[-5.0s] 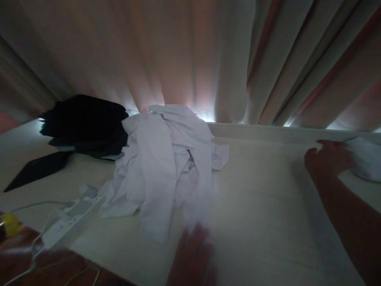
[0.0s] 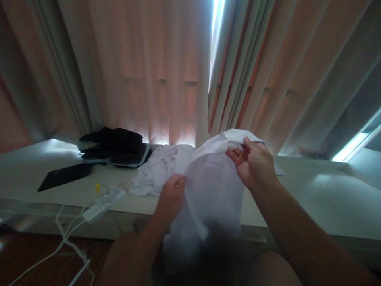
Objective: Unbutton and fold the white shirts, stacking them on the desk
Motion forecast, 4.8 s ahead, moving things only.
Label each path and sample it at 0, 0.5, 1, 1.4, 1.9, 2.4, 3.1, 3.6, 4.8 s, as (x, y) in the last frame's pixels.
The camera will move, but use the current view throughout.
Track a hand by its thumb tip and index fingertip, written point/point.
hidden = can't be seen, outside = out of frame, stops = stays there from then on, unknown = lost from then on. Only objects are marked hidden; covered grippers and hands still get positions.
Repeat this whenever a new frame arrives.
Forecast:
white button-up shirt: (208, 191) (188, 224) (195, 255) (195, 285) outside outside outside outside (207, 196)
left hand: (185, 177)/(188, 186) (194, 182)/(194, 192) unknown
right hand: (242, 136)/(243, 137) (212, 201)/(213, 178) (213, 228)/(221, 240) (224, 282)/(228, 285) outside outside outside outside (224, 171)/(228, 177)

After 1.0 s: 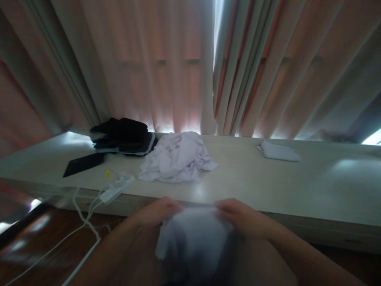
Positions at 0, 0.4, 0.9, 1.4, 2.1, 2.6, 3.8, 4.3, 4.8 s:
white button-up shirt: (195, 237) (196, 263) outside outside outside (203, 269) (211, 182) (210, 188) (207, 187)
right hand: (214, 213)/(222, 224) (225, 262)/(229, 265) outside outside outside (235, 267)/(233, 275) (230, 158)/(234, 163) (238, 165)/(237, 168) (230, 167)/(231, 171)

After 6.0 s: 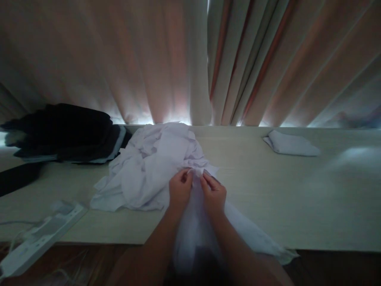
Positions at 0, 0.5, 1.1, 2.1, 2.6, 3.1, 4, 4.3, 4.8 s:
left hand: (193, 171)/(195, 171) (196, 173)/(196, 174) (194, 174)/(196, 178) (200, 180)/(199, 187) (203, 183)/(201, 188) (204, 186)/(201, 190) stops
right hand: (200, 176)/(200, 171) (203, 177)/(204, 173) (200, 184)/(196, 176) (201, 187)/(201, 181) (203, 188)/(203, 185) (203, 190)/(204, 187) (204, 193)/(205, 192) (204, 192)/(206, 190) (203, 193)/(203, 188)

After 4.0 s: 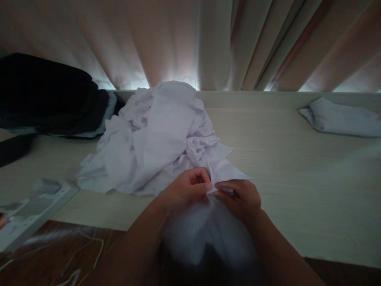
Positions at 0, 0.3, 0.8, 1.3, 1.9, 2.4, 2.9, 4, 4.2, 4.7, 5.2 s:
left hand: (215, 185)/(206, 188) (216, 181)/(210, 184) (213, 182)/(209, 188) (213, 182)/(209, 185) (218, 185)/(215, 187) (218, 184)/(213, 187) (212, 180)/(208, 188) (215, 187)/(207, 192) (212, 187)/(207, 192) (205, 174)/(206, 179) (208, 175)/(205, 167)
right hand: (213, 191)/(213, 186) (213, 187)/(216, 183) (211, 189)/(211, 182) (210, 187)/(213, 183) (214, 189)/(217, 184) (213, 188)/(215, 185) (211, 186)/(215, 181) (214, 193)/(213, 191) (214, 191)/(213, 190) (212, 179)/(209, 176) (204, 178)/(209, 165)

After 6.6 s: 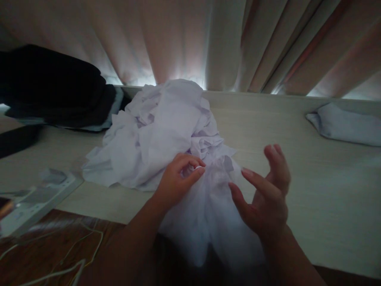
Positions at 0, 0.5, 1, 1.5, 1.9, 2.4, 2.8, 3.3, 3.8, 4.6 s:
white button-up shirt: (211, 211) (216, 213) (211, 221) (211, 220) (212, 221) (210, 220) (211, 221) (212, 218) (214, 219) (209, 220)
left hand: (205, 169)/(203, 171) (205, 170)/(202, 175) (211, 172)/(209, 180) (209, 172)/(208, 185) (207, 177)/(212, 182) (207, 179)/(212, 181) (207, 178)/(205, 186) (210, 177)/(209, 187) (211, 177)/(211, 186) (208, 172)/(207, 184)
right hand: (231, 184)/(241, 167) (228, 177)/(222, 169) (211, 183)/(212, 182) (213, 182)/(210, 178) (215, 182)/(208, 176) (215, 182)/(208, 176) (212, 183)/(207, 179) (213, 182)/(211, 180) (219, 178)/(219, 179) (213, 184)/(208, 180)

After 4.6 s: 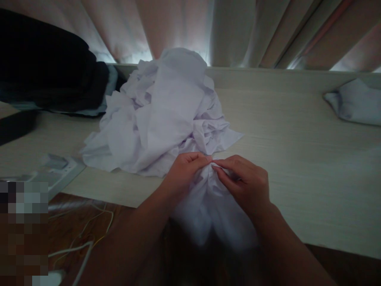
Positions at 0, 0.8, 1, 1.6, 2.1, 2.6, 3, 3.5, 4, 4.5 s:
white button-up shirt: (213, 205) (216, 204) (217, 204) (219, 204) (222, 206) (223, 207) (223, 208) (220, 208) (222, 209) (227, 203)
left hand: (213, 157)/(211, 169) (214, 163)/(217, 171) (214, 162)/(216, 172) (218, 164)/(218, 167) (225, 172)/(221, 170) (225, 175)/(219, 176) (225, 172)/(222, 175) (224, 179)/(221, 177) (223, 173)/(213, 177) (213, 160)/(204, 158)
right hand: (218, 169)/(213, 165) (221, 168)/(217, 166) (221, 169)/(217, 166) (224, 165)/(219, 163) (225, 173)/(227, 165) (228, 174)/(235, 166) (224, 173)/(228, 166) (224, 174)/(227, 170) (230, 178)/(233, 164) (239, 161)/(246, 154)

